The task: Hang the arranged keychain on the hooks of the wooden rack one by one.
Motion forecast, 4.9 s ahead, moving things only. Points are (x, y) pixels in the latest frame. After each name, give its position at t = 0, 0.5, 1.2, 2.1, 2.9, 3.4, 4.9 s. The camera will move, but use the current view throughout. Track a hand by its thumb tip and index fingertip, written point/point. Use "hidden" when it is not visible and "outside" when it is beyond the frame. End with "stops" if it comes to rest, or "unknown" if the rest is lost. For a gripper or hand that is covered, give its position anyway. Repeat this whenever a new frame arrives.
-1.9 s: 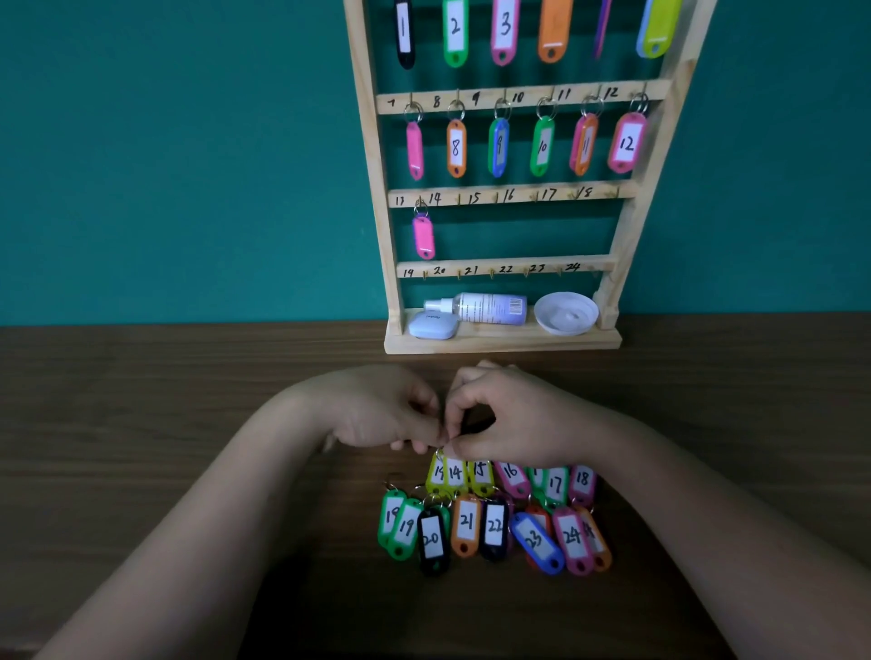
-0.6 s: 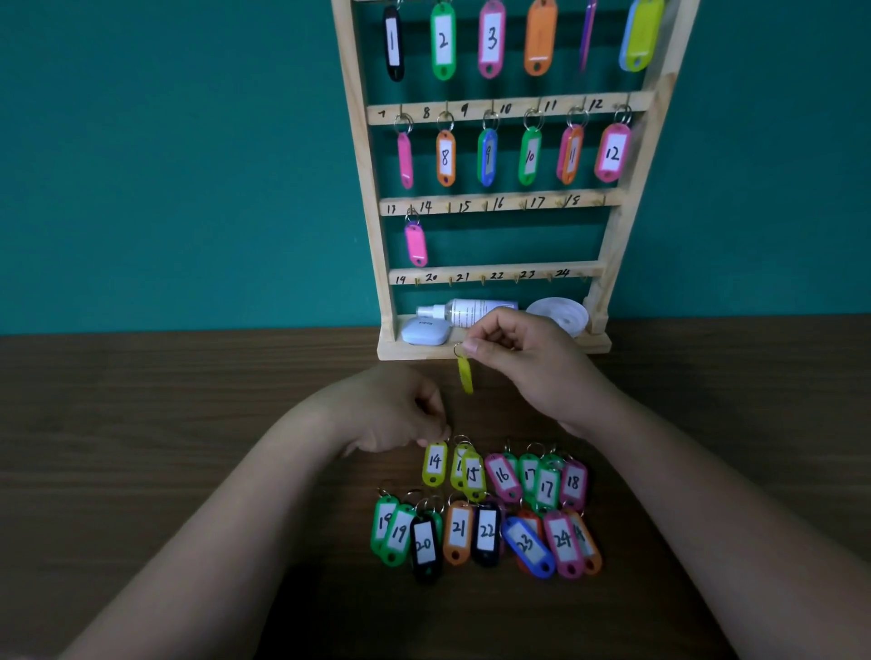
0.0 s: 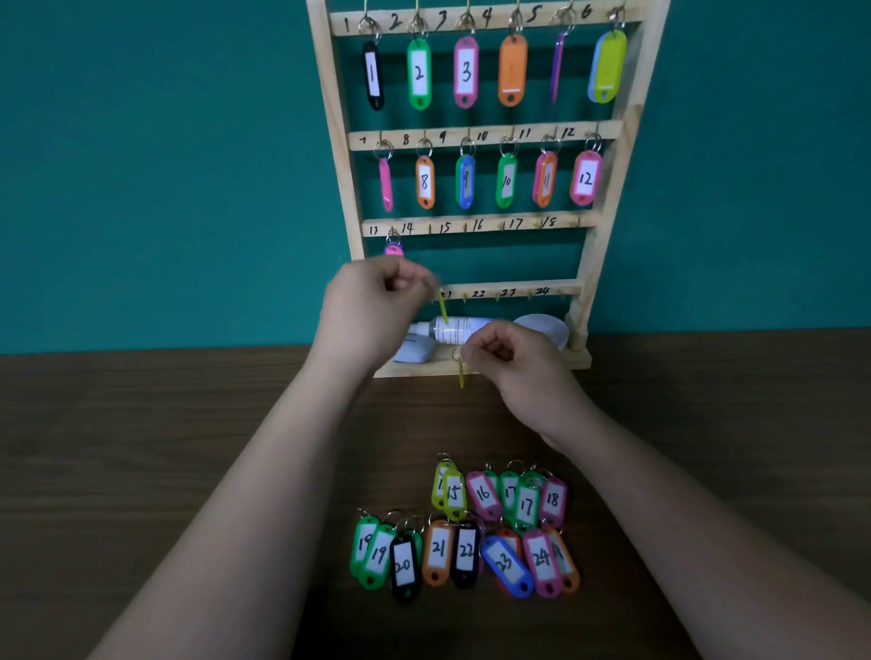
yellow key tag 14: (442, 305) (428, 241) (441, 246) (443, 260) stops
yellow key tag 14: (461, 374) (457, 382) (454, 385) (467, 361) (435, 264) stops
left hand: (423, 282)/(433, 287) (409, 213)/(422, 219) (418, 217)/(428, 225) (457, 311)/(455, 317) (428, 238)/(430, 247) (425, 242)/(429, 254) (443, 456)/(447, 445)
right hand: (464, 349)/(464, 353) (461, 354)/(460, 355) (457, 359)/(455, 362) (476, 333)/(473, 337) (475, 326)/(471, 332) (470, 332)/(468, 335) (449, 453)/(447, 448)

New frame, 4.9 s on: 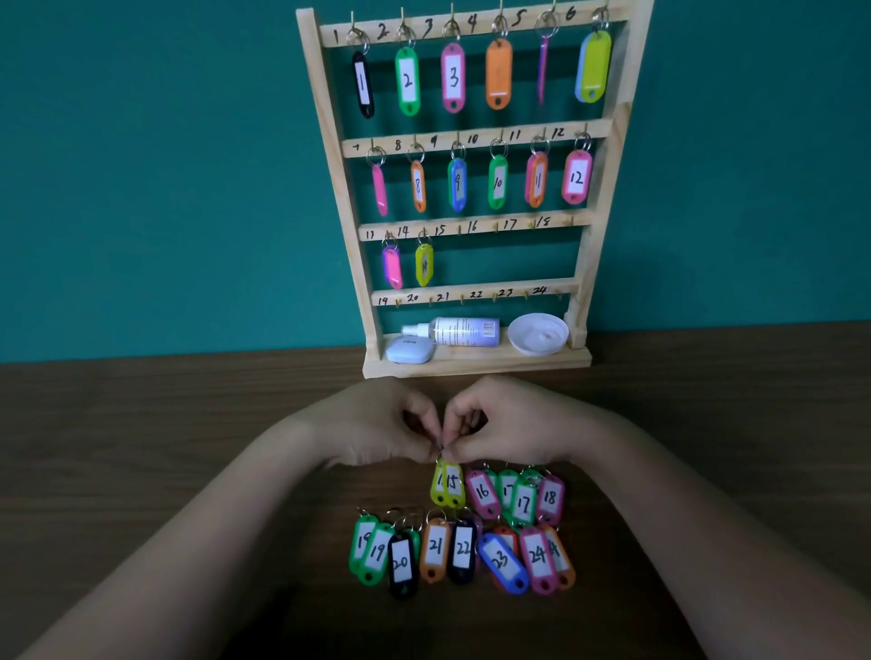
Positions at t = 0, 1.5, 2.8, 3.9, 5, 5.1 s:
yellow key tag 15: (440, 482) (453, 333) (466, 256) stops
yellow key tag 15: (455, 483) (478, 381) (487, 364) (464, 259) stops
left hand: (440, 456)/(444, 445) (432, 312)/(434, 314) (472, 264)/(461, 290) (455, 242)/(463, 246) (472, 351)/(459, 355) (471, 377)/(465, 376)
right hand: (446, 453)/(444, 448) (468, 340)/(464, 339) (485, 322)/(483, 321) (510, 306)/(506, 305) (481, 425)/(471, 424) (494, 432)/(471, 434)

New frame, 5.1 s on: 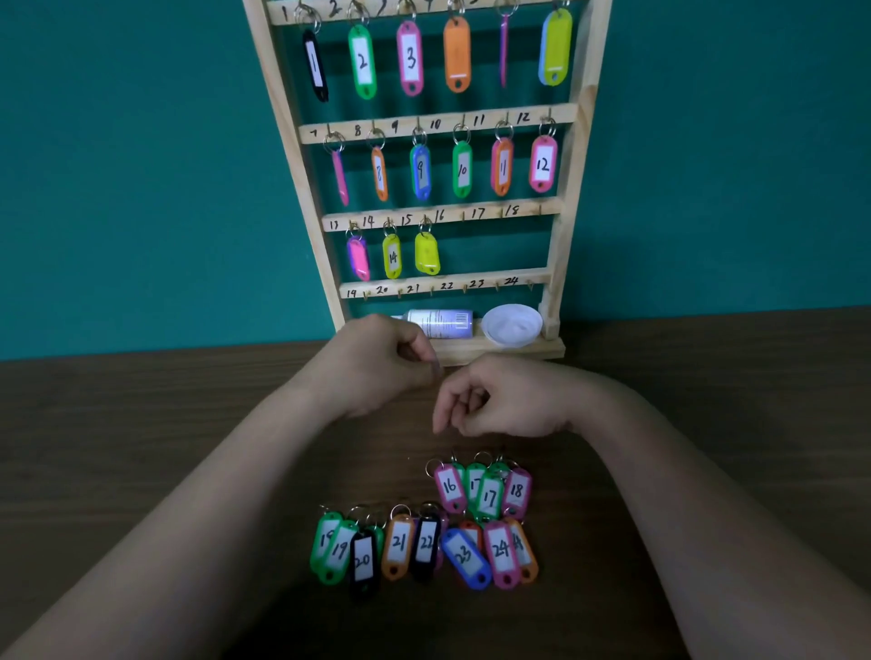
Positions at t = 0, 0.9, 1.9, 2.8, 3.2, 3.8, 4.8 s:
pink key tag 16: (450, 487) (440, 476) (448, 366) (461, 330) (440, 320) (470, 244) (462, 253)
green key tag 16: (461, 475) (455, 487) (464, 336) (460, 252) stops
left hand: (437, 371)/(432, 370) (432, 447)/(429, 443) (437, 333)/(439, 345) (441, 304)/(447, 311) (426, 286)/(429, 297) (432, 326)/(429, 338) (470, 433)/(469, 425)
right hand: (461, 426)/(437, 430) (459, 451)/(435, 444) (469, 306)/(464, 312) (486, 204)/(477, 213) (443, 287)/(443, 292) (481, 206)/(477, 220) (486, 416)/(483, 419)

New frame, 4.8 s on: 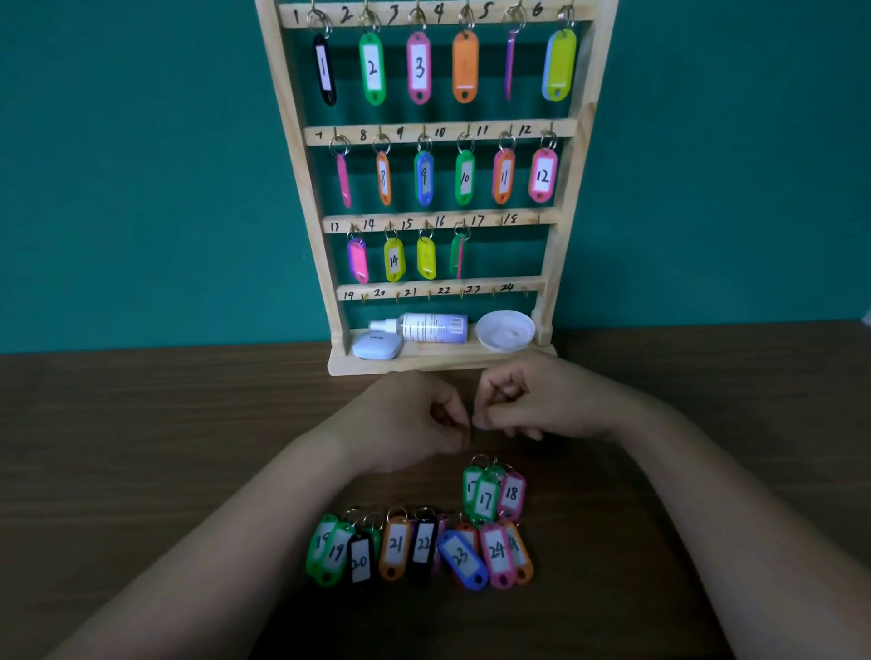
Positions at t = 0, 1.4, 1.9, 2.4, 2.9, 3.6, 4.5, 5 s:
green key tag 17: (472, 487) (433, 448) (430, 449) (431, 447) (445, 402) (442, 380) (461, 317) (486, 253)
green key tag 17: (487, 499) (468, 480) (461, 461) (457, 444) (490, 346) (504, 254) (496, 254) (496, 254)
green key tag 18: (497, 475) (497, 475) (492, 472) (484, 455) stops
left hand: (467, 437)/(466, 428) (432, 416)/(423, 417) (434, 416)/(425, 417) (434, 414)/(426, 416) (430, 378)/(430, 379) (433, 352)/(433, 362) (436, 336)/(439, 338) (453, 389)/(457, 392)
right hand: (483, 419)/(480, 423) (476, 473)/(470, 442) (477, 461)/(471, 439) (471, 439)/(477, 434) (490, 322)/(489, 327) (518, 217)/(507, 228) (475, 287)/(477, 301) (513, 219)/(511, 242)

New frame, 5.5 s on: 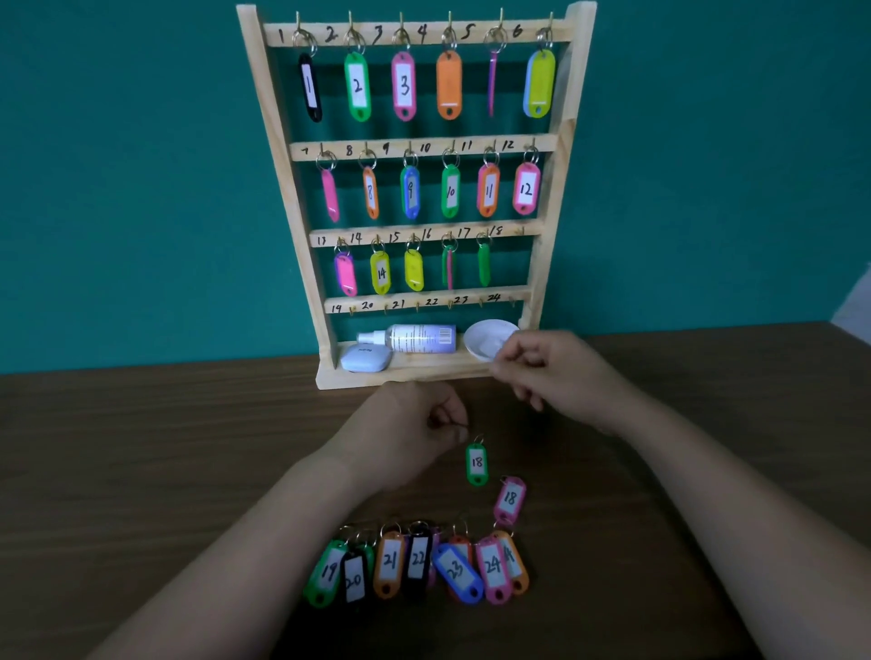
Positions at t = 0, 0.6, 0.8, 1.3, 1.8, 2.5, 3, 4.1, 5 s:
green key tag 18: (476, 463) (479, 465) (477, 463) (464, 444) (454, 411) (451, 409) (451, 392) (535, 261) (520, 265)
pink key tag 18: (509, 501) (510, 502) (514, 494) (494, 432) (521, 301) (523, 261) stops
left hand: (461, 429)/(464, 424) (477, 434)/(479, 432) (471, 432)/(475, 433) (456, 409)/(461, 416) (443, 382)/(452, 385) (443, 377)/(451, 380) (443, 365)/(446, 366) (415, 387)/(422, 387) (330, 482)/(336, 476)
right hand: (492, 368)/(496, 375) (515, 502)/(509, 470) (509, 479)/(510, 466) (499, 406)/(500, 409) (536, 269)/(529, 281) (548, 232)/(540, 237) (463, 354)/(467, 359) (542, 227)/(538, 240) (449, 376)/(452, 379)

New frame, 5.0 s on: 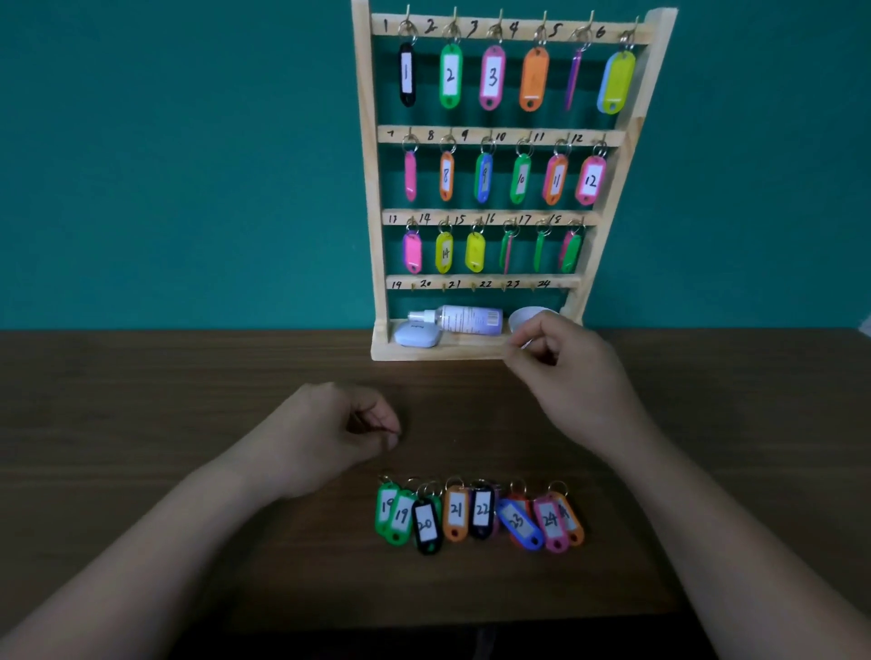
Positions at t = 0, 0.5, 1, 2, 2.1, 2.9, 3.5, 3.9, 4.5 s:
green key tag 19: (386, 506) (386, 506) (383, 505) (397, 421) (402, 416) (398, 406) (378, 384) (403, 341) (412, 313)
green key tag 19: (401, 517) (401, 517) (394, 513) (427, 367) (422, 341) (406, 319) (400, 309) stops
left hand: (392, 441)/(398, 436) (363, 476)/(387, 469) (375, 478)/(377, 473) (381, 400)/(384, 400) (387, 397)/(388, 398) (384, 383)/(387, 383) (364, 368)/(370, 365) (362, 376)/(372, 376) (381, 397)/(386, 400)
right hand: (506, 350)/(510, 352) (409, 469)/(415, 471) (407, 487)/(413, 483) (440, 329)/(440, 338) (436, 303)/(435, 314) (417, 283)/(417, 287) (382, 356)/(387, 362) (412, 318)/(411, 327) (420, 286)/(423, 297)

